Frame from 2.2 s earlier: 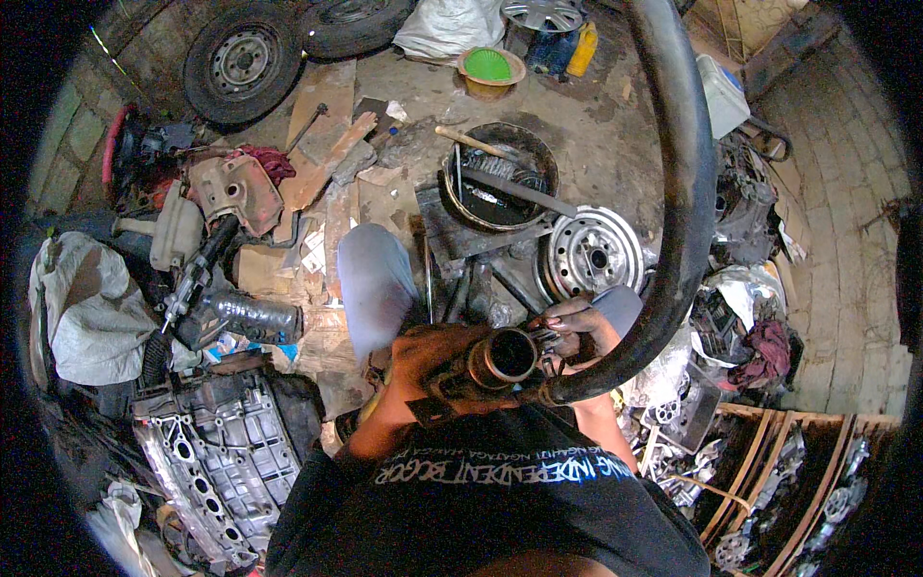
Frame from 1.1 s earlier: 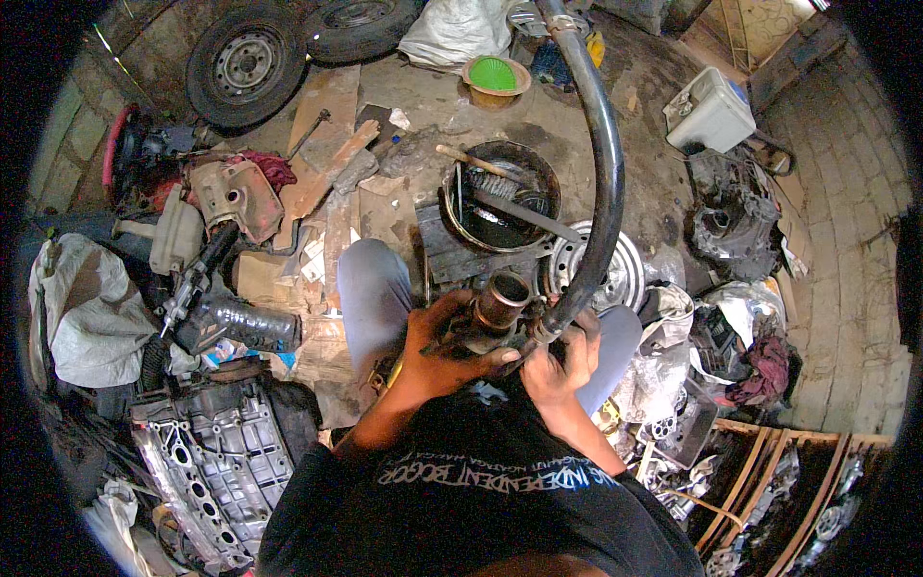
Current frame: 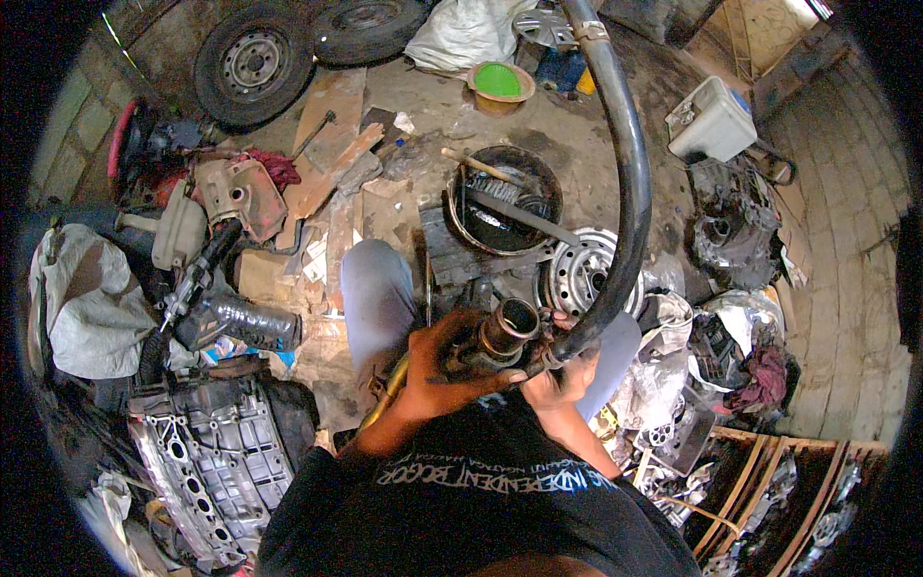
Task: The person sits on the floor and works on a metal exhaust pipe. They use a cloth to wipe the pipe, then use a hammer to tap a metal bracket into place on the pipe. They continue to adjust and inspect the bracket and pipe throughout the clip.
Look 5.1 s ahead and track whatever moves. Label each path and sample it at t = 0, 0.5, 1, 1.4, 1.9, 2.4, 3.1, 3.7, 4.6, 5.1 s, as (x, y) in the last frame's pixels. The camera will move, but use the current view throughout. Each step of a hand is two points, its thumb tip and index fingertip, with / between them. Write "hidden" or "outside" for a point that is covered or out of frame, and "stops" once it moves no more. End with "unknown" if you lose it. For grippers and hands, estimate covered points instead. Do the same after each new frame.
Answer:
curved metal pipe assembly with brackets: (601, 310) (601, 304) (592, 296) (577, 288) (544, 273) (529, 257) (532, 249) (437, 231) (437, 230) (451, 226)
left hand: (517, 375)/(489, 324) (518, 373)/(486, 323) (517, 364)/(487, 318) (514, 356)/(484, 309) (502, 328)/(481, 300) (493, 312)/(475, 291) (495, 305)/(481, 284) (434, 279)/(406, 257) (427, 282)/(404, 261) (437, 278)/(415, 252)
right hand: (523, 344)/(553, 335) (527, 336)/(548, 333) (530, 333)/(549, 331) (533, 332)/(546, 327) (534, 328)/(543, 321) (524, 313)/(535, 310) (529, 303)/(540, 296) (559, 274)/(563, 267) (515, 247)/(509, 245) (521, 271)/(516, 268)

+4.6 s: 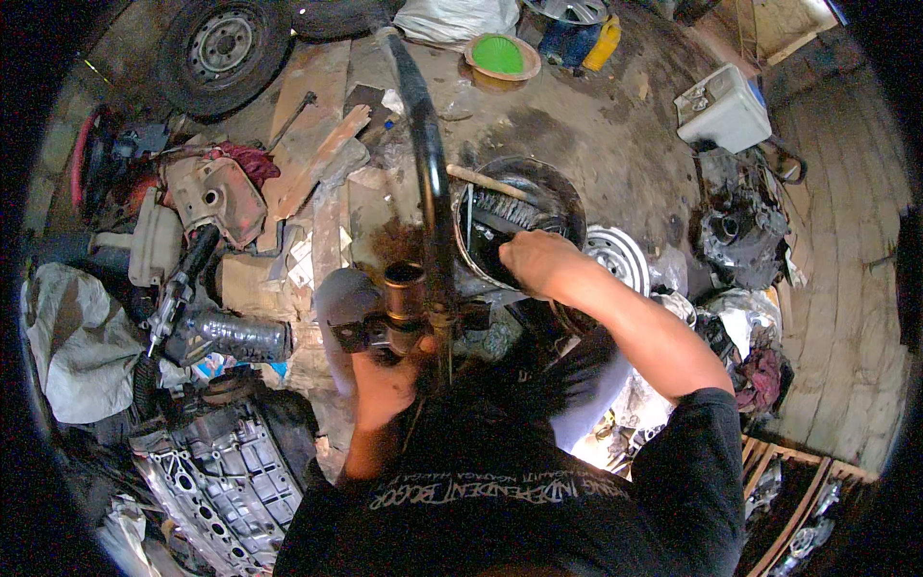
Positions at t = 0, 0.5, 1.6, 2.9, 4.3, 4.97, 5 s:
curved metal pipe assembly with brackets: (438, 271) (457, 273) (442, 264) (421, 265) (403, 242) (421, 260) (421, 261)
small metal bolt: hidden hidden hidden hidden (494, 262) (524, 293) (523, 294)
left hand: (430, 337)/(400, 307) (442, 339)/(414, 303) (433, 336)/(401, 304) (419, 325)/(386, 295) (402, 308)/(378, 290) (422, 325)/(392, 298) (422, 326)/(392, 299)
right hand: (526, 274)/(519, 269) (530, 294)/(523, 287) (522, 276)/(517, 264) (522, 278)/(518, 268) (501, 267)/(492, 267) (529, 289)/(529, 282) (525, 293)/(526, 285)

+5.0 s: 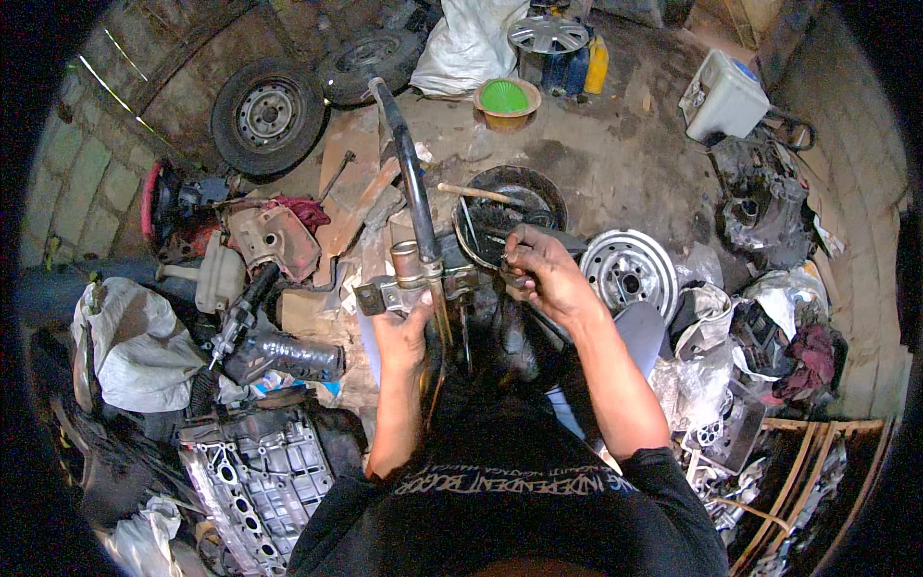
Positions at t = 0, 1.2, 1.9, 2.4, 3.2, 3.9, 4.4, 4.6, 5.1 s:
curved metal pipe assembly with brackets: (427, 245) (436, 254) (445, 257) (447, 260) (444, 260) (459, 264) stops
small metal bolt: (508, 261) (484, 288) (485, 289) (484, 289) stops
left hand: (430, 294)/(408, 279) (438, 297)/(418, 280) (444, 302)/(426, 284) (445, 306)/(429, 286) (441, 308)/(417, 286) (453, 312)/(435, 296) stops
right hand: (508, 259)/(510, 254) (475, 294)/(483, 286) (478, 294)/(495, 276) (476, 294)/(478, 284) (471, 300)/(479, 299) (494, 308)/(491, 297) stops

